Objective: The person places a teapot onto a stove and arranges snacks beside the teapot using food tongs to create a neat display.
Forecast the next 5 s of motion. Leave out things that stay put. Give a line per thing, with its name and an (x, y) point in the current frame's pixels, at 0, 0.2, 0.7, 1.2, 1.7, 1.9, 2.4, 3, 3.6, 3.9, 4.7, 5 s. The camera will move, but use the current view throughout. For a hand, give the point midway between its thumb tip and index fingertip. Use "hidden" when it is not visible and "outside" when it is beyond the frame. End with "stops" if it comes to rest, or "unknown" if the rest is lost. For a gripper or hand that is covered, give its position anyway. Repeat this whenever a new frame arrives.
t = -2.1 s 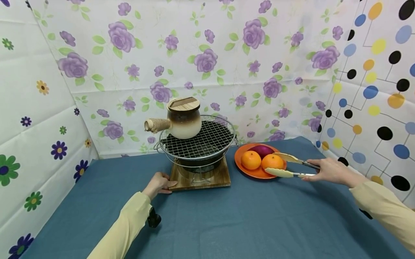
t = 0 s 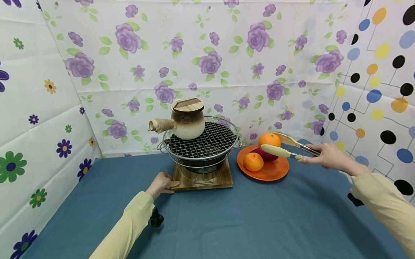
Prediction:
metal tongs with cream tips: (291, 148) (291, 146) (289, 143) (283, 132) (277, 127) (274, 126) (266, 123) (254, 120) (244, 119) (240, 120) (232, 121) (231, 122)
orange: (270, 142) (268, 140) (267, 136) (261, 125) (255, 120) (253, 118) (247, 116) (236, 114) (227, 114) (224, 115) (217, 116) (216, 117)
right hand: (298, 153) (296, 151) (295, 147) (290, 137) (283, 132) (279, 131) (273, 128) (259, 129) (250, 131) (247, 131) (238, 130) (239, 131)

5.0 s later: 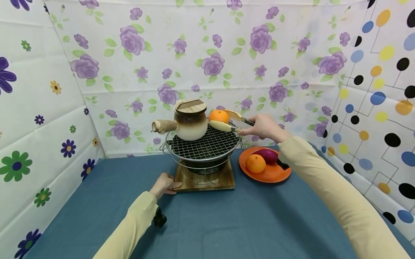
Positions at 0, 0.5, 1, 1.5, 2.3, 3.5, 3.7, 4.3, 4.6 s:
metal tongs with cream tips: (233, 124) (233, 124) (232, 124) (232, 124) (246, 118) (270, 127) (276, 134) (280, 146) (277, 151)
right hand: (241, 133) (238, 133) (237, 130) (238, 127) (252, 129) (280, 139) (284, 141) (286, 151) (285, 152)

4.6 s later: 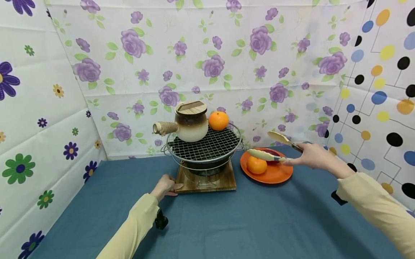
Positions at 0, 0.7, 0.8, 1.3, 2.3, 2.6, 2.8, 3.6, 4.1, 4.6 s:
metal tongs with cream tips: (278, 151) (275, 159) (275, 160) (273, 164) (274, 167) stops
right hand: (286, 152) (283, 160) (282, 161) (280, 165) (280, 167) (279, 168) (279, 169) stops

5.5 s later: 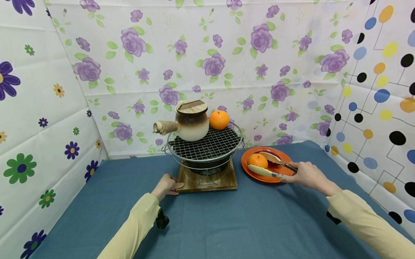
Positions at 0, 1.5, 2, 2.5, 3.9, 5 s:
metal tongs with cream tips: (274, 168) (275, 168) (274, 168) (274, 170) (282, 160) (284, 139)
orange: (257, 163) (257, 162) (256, 163) (256, 164) (262, 152) (263, 131)
purple sweet potato: (271, 155) (271, 162) (271, 165) (265, 163) stops
right hand: (280, 170) (280, 170) (280, 171) (280, 172) (288, 162) (290, 145)

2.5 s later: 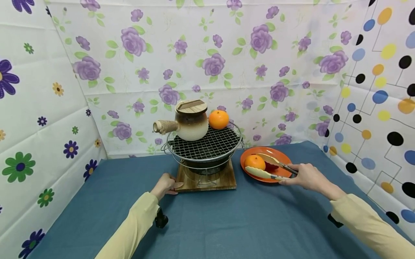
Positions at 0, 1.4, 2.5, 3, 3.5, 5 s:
metal tongs with cream tips: (273, 170) (281, 160) (283, 139) (278, 134) (270, 132) (252, 133)
orange: (255, 164) (261, 152) (262, 131) (256, 127) (247, 125) (229, 129)
right hand: (279, 172) (287, 162) (289, 145) (284, 139) (276, 136) (256, 138)

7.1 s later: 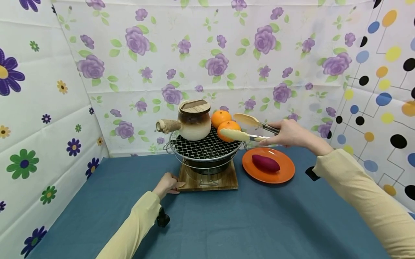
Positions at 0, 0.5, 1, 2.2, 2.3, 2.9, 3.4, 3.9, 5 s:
metal tongs with cream tips: (253, 131) (258, 127) (269, 128) (283, 138) (283, 138) (282, 146) (282, 154) (282, 160) (281, 167)
right hand: (259, 133) (263, 133) (275, 131) (290, 144) (290, 147) (290, 150) (289, 157) (290, 161) (287, 168)

